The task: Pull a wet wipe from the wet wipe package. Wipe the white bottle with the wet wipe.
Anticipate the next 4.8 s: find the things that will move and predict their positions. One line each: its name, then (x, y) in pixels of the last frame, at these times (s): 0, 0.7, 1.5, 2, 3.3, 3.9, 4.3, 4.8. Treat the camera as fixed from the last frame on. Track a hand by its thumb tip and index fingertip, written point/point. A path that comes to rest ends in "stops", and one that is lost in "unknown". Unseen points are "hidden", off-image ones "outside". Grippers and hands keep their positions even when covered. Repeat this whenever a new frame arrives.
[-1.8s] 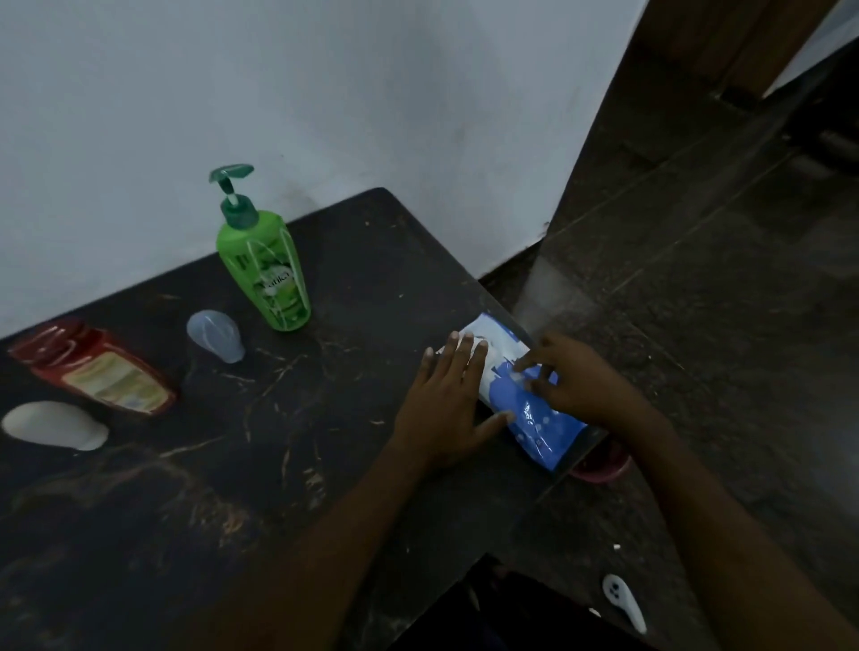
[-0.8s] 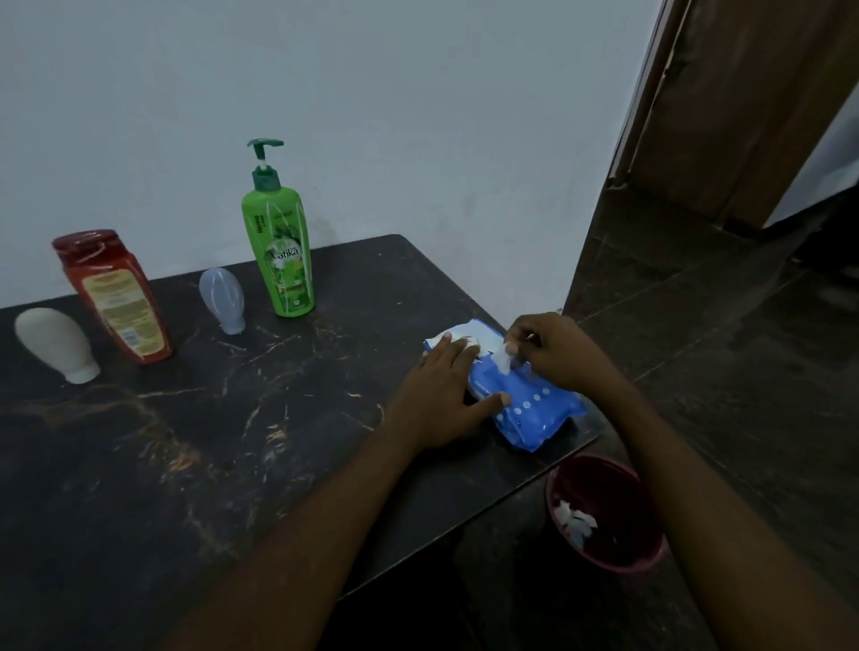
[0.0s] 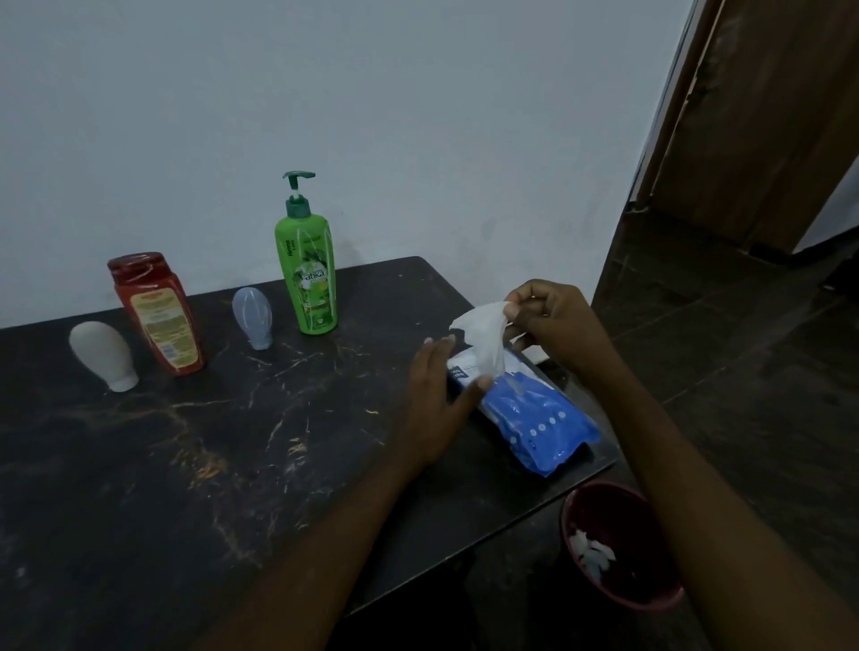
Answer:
white wet wipe: (485, 333) (282, 400) (204, 396) (196, 399) (301, 452) (301, 467) (294, 458) (286, 458)
small white bottle: (103, 356) (103, 356) (103, 356) (114, 355) (231, 451) (251, 469) (247, 470) (246, 478)
left hand: (489, 375)/(457, 340) (277, 392)/(277, 387) (100, 390)/(57, 387) (143, 382)/(87, 357) (224, 491)/(207, 447) (243, 501)/(226, 452) (237, 502)/(223, 463) (240, 503)/(229, 464)
right hand: (507, 308)/(507, 313) (295, 424)/(273, 367) (211, 390)/(208, 378) (204, 392)/(201, 383) (302, 451)/(310, 445) (306, 458)/(293, 445) (301, 452)/(300, 432) (305, 461)/(289, 447)

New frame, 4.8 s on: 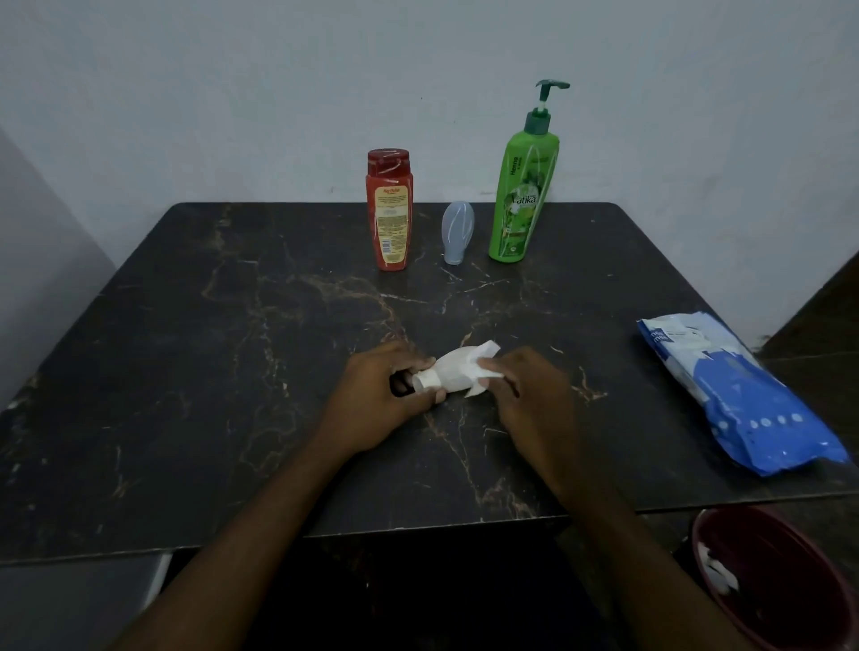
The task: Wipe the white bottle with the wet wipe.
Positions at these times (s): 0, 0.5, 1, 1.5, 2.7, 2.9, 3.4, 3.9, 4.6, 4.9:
white wet wipe: (478, 366) (461, 379) (475, 379) (460, 387) (472, 377) (450, 391) (464, 387) (461, 388) (465, 384) (495, 368)
left hand: (441, 391)/(435, 356) (442, 394)/(435, 360) (444, 393)/(438, 361) (443, 394)/(437, 361) (443, 403)/(435, 372) (442, 404)/(435, 377) stops
right hand: (495, 375)/(481, 358) (466, 387)/(463, 374) (482, 389)/(477, 370) (459, 390)/(457, 366) (476, 382)/(471, 365) (468, 395)/(452, 375) (461, 394)/(460, 377) (467, 380)/(466, 377) (471, 378)/(465, 371) (501, 357)/(495, 351)

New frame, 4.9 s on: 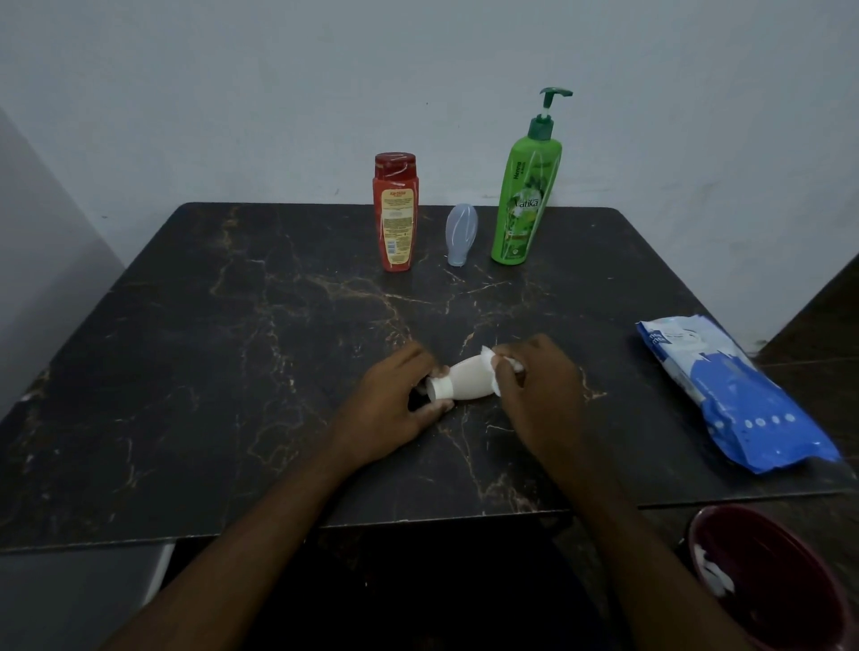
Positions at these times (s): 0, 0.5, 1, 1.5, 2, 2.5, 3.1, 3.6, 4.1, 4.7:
white wet wipe: (498, 366) (493, 357) (505, 364) (508, 371) (508, 382) (503, 381) (499, 374) (509, 376) (470, 391) (507, 389)
left hand: (451, 403)/(443, 376) (449, 403)/(443, 377) (448, 403)/(443, 378) (452, 401)/(443, 374) (452, 393)/(440, 369) (453, 395)/(444, 368) (445, 389)/(440, 358) (445, 394)/(441, 363) (442, 397)/(440, 371) (449, 395)/(447, 370)
right hand: (504, 355)/(498, 349) (496, 345)/(489, 338) (512, 347)/(502, 347) (516, 359)/(509, 354) (510, 368)/(507, 362) (505, 369)/(501, 363) (508, 363)/(503, 356) (515, 362)/(505, 364) (474, 386)/(468, 380) (512, 379)/(510, 370)

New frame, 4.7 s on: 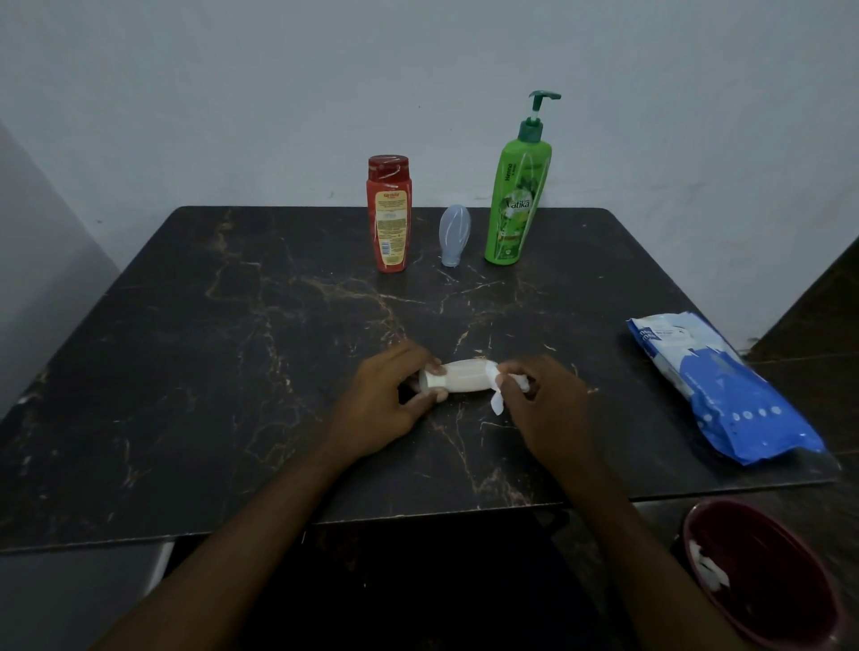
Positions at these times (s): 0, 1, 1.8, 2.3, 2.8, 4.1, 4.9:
white wet wipe: (501, 385) (503, 386) (458, 396) (487, 384) (509, 376) (453, 369) (489, 368)
right hand: (505, 376)/(503, 367) (511, 374)/(510, 382) (455, 386)/(447, 388) (484, 373)/(481, 371) (513, 363)/(507, 365) (452, 373)/(446, 357) (497, 355)/(486, 341)

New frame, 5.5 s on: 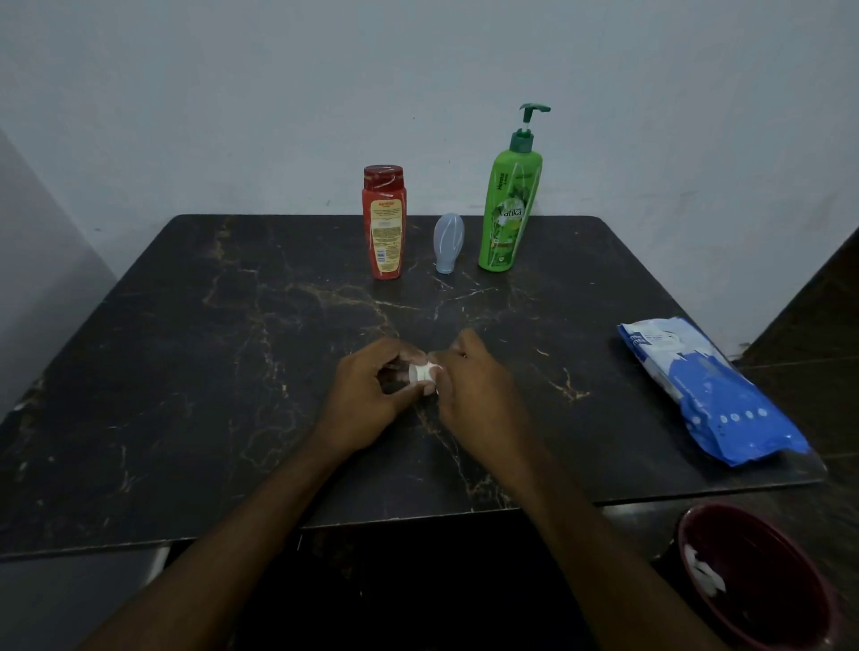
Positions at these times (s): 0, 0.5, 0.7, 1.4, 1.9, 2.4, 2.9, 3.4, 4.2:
white wet wipe: (435, 373) (489, 364) (448, 372) (476, 370) (492, 383) (473, 388) (502, 366) (479, 363) (452, 361)
small white bottle: (424, 373) (453, 369) (434, 371) (450, 375) (452, 378) (446, 378) (458, 377) (448, 363) (441, 392)
left hand: (429, 386)/(422, 358) (427, 384)/(420, 361) (427, 383)/(422, 361) (429, 383)/(422, 366) (422, 365)/(418, 368) (421, 364)/(418, 374) (419, 369)/(422, 368) (421, 366)/(413, 371) (445, 404)/(439, 356)
right hand: (436, 370)/(430, 363) (495, 352)/(487, 346) (453, 357)/(443, 348) (477, 356)/(473, 345) (495, 367)/(489, 359) (476, 384)/(467, 367) (507, 361)/(492, 346) (486, 362)/(488, 343) (447, 363)/(437, 354)

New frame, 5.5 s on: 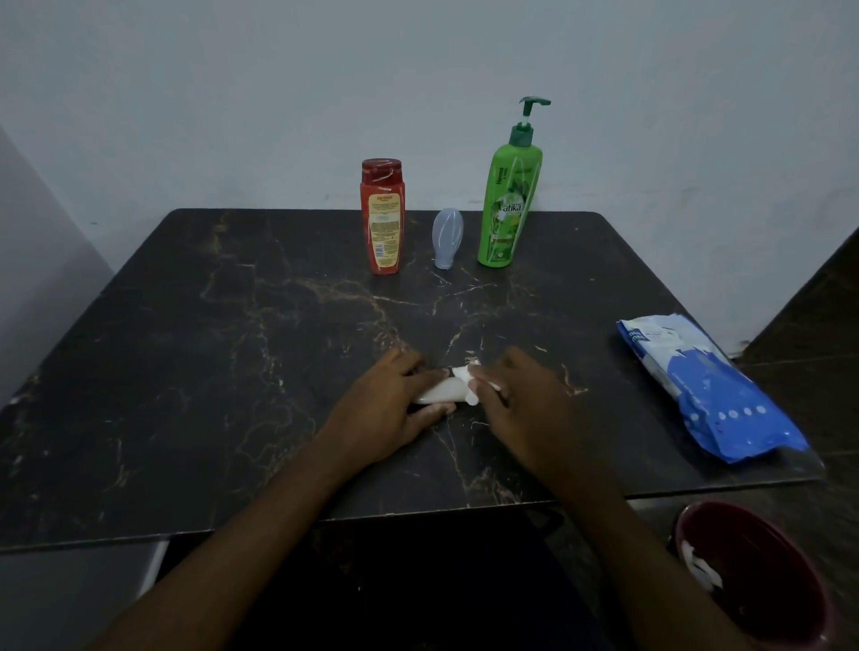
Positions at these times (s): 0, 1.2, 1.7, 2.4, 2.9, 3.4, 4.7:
white wet wipe: (470, 381) (492, 371) (486, 368) (471, 403) (473, 393) (467, 394) (463, 405)
small white bottle: (444, 391) (449, 386) (447, 384) (447, 381) (444, 393) (443, 393) (432, 376)
right hand: (478, 381)/(473, 363) (491, 374)/(486, 355) (487, 374)/(486, 349) (475, 405)/(471, 399) (479, 403)/(471, 390) (469, 399)/(469, 396) (475, 394)/(464, 385)

